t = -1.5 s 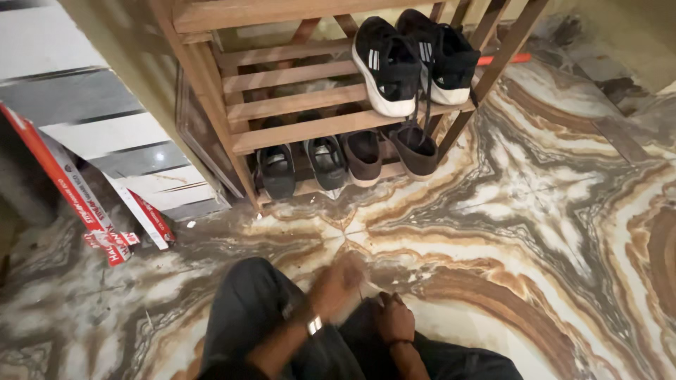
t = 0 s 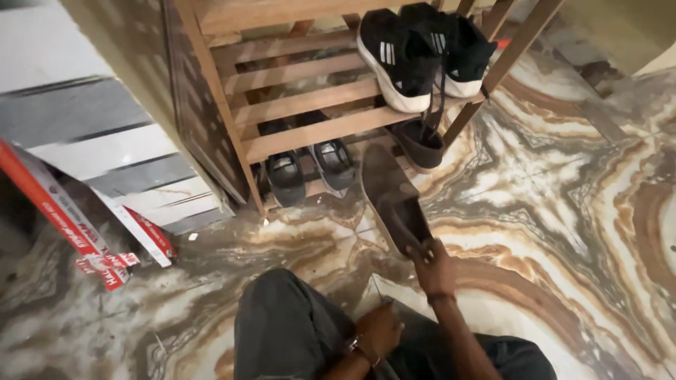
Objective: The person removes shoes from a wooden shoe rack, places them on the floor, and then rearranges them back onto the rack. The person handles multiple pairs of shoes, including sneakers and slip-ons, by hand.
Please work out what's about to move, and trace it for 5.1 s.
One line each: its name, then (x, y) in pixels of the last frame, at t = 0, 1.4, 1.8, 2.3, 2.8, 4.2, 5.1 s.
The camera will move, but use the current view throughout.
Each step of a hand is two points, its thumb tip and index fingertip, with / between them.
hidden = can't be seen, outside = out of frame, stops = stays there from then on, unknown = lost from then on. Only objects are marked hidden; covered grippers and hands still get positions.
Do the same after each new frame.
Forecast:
brown slip-on shoe: (393, 201) (263, 99) stops
brown slip-on shoe: (418, 142) (418, 142) (418, 142) (422, 155) (413, 232) (319, 89) (319, 89)
left hand: (402, 327)/(393, 320) (400, 309)/(390, 313) (409, 309)/(400, 306) (409, 309)/(400, 304) (403, 310)/(399, 307) (401, 314)/(395, 310) (423, 213)/(414, 200)
right hand: (411, 251)/(425, 253) (412, 309)/(420, 298) (422, 201)/(440, 180) (428, 180)/(431, 176) (428, 277)/(438, 273) (407, 310)/(414, 292) (405, 310)/(412, 291)

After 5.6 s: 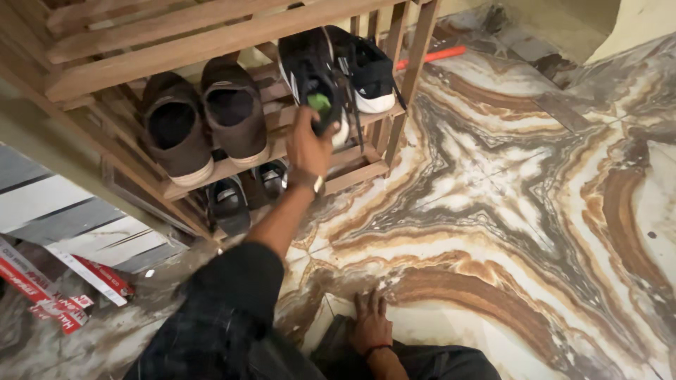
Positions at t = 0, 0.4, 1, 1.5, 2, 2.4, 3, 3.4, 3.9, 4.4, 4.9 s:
black sneaker with white stripes: (314, 82) (353, 241) (313, 158) stops
black sneaker with white stripes: (364, 70) (364, 70) (364, 70) (364, 70) (364, 70) (361, 64) (383, 246) (362, 135) (358, 142) stops
left hand: (341, 123)/(316, 118) (355, 297)/(333, 294) (327, 182)/(308, 168) (354, 344)/(343, 328) (363, 342)/(353, 332) (357, 340)/(349, 332) (357, 340)/(348, 331) (359, 339)/(351, 330) (355, 338)/(349, 325) (330, 334)/(333, 324) (325, 330)/(330, 318)
right hand: (348, 320)/(359, 292) (347, 320)/(350, 303) (345, 321)/(357, 291) (342, 323)/(352, 291) (372, 174)/(394, 156) (356, 95)/(376, 73) (380, 292)/(399, 295) (355, 164)/(380, 147) (364, 313)/(370, 295) stops

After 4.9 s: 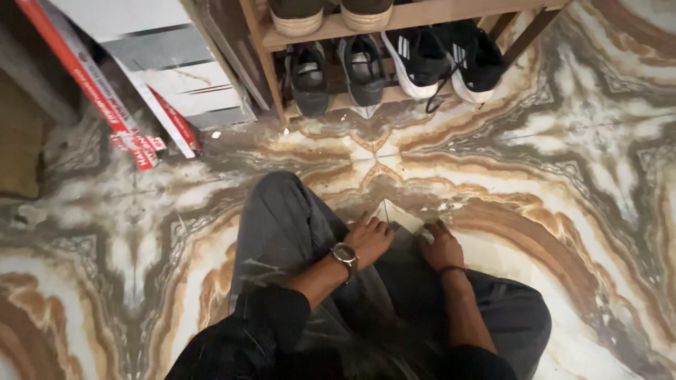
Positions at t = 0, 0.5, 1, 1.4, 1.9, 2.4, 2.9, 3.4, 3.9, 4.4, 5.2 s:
black sneaker with white stripes: (416, 60) (416, 60) (416, 60) (416, 60) (416, 60) (416, 60) (416, 60) (416, 60) (426, 128) (580, 187) (573, 205)
dark grey lace-up sneaker: (362, 71) (362, 71) (352, 80) (444, 181) (514, 210) stops
dark grey lace-up sneaker: (307, 79) (307, 79) (307, 79) (307, 79) (307, 79) (370, 150) (455, 199) (448, 203) stops
left hand: (379, 242)/(385, 232) (383, 234)/(385, 229) (379, 234)/(385, 223) (387, 232)/(391, 222) (331, 114)/(317, 77) (407, 197)/(412, 185) (404, 275)/(404, 257) (409, 258)/(410, 242) stops
right hand: (418, 236)/(425, 227) (393, 184)/(403, 172) (358, 104)/(369, 94) (477, 212)/(487, 208) (428, 236)/(439, 220) (456, 217)/(459, 214) (490, 209)/(493, 208) (411, 88)/(436, 48) (440, 169)/(461, 165) (583, 231)/(596, 229) (461, 96)/(477, 89)

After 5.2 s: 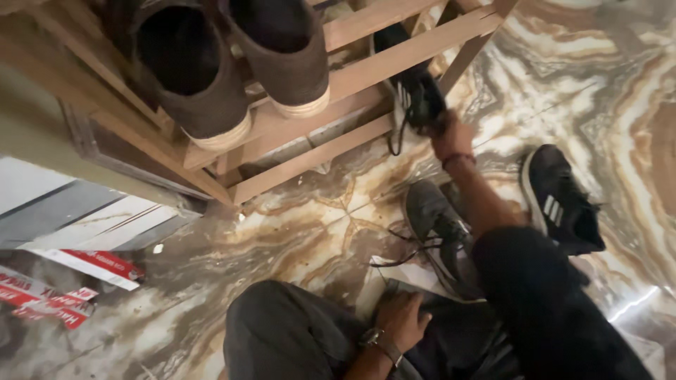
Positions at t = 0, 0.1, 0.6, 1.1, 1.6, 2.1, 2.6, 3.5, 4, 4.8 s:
brown slip-on shoe: (188, 65) (188, 65) (188, 65) (188, 65) (192, 42) (354, 203) (379, 217) stops
brown slip-on shoe: (281, 47) (281, 47) (281, 47) (281, 47) (281, 47) (281, 47) (281, 47) (523, 211) stops
black sneaker with white stripes: (414, 90) (412, 113) (494, 148) (469, 141) stops
left hand: (431, 317)/(421, 303) (430, 317)/(419, 302) (423, 323)/(414, 301) (418, 304)/(409, 288) (275, 125)/(249, 85) (433, 290)/(429, 284) (408, 123)/(396, 78) (498, 220)/(513, 196) (416, 329)/(406, 320) (428, 334)/(418, 321)
right hand: (426, 125)/(441, 115) (433, 145)/(451, 144) (491, 193)/(497, 188) (462, 262)/(469, 248) (475, 257)/(473, 250) (499, 251)/(501, 247) (478, 249)/(481, 247) (486, 271)/(492, 265) (479, 273)/(487, 268) (479, 291)/(490, 290)

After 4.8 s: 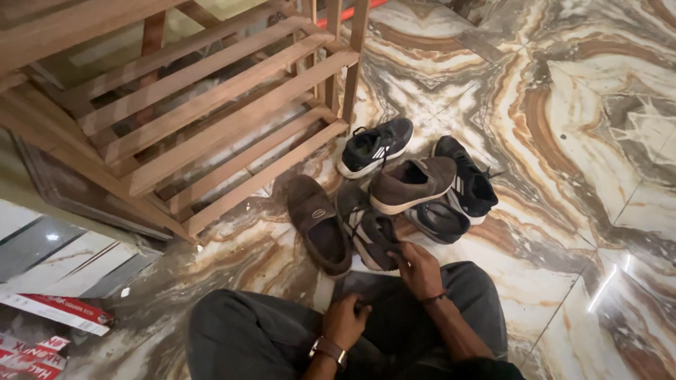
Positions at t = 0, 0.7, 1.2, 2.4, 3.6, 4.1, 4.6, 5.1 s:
dark grey lace-up sneaker: (435, 217) (435, 217) (435, 217) (435, 217) (451, 238) (181, 74) (163, 87) (163, 87)
dark grey lace-up sneaker: (369, 226) (362, 217) (390, 187) (107, 117) stops
right hand: (393, 254)/(400, 250) (403, 246)/(400, 235) (435, 235)/(438, 225) (355, 233)/(355, 229) (489, 221)/(493, 215) (194, 82)/(206, 70) (297, 235)/(300, 230) (362, 234)/(363, 219)

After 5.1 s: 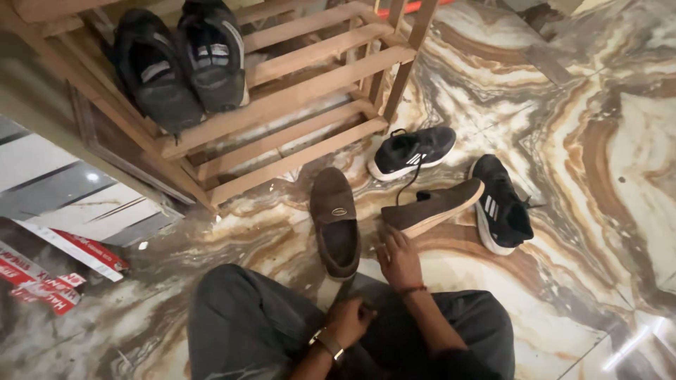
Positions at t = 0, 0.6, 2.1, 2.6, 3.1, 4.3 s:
brown slip-on shoe: (335, 222) (335, 222) (335, 222) (331, 230) (335, 222) (316, 42)
brown slip-on shoe: (433, 209) (438, 223) (368, 33) stops
left hand: (373, 314)/(367, 307) (375, 315)/(369, 307) (363, 312)/(356, 299) (358, 293)/(338, 273) (360, 285)/(344, 288) (362, 311)/(355, 306)
right hand: (379, 246)/(382, 231) (414, 247)/(424, 243) (377, 284)/(382, 262) (375, 284)/(379, 264) (372, 285)/(378, 266) (378, 268)/(386, 253)

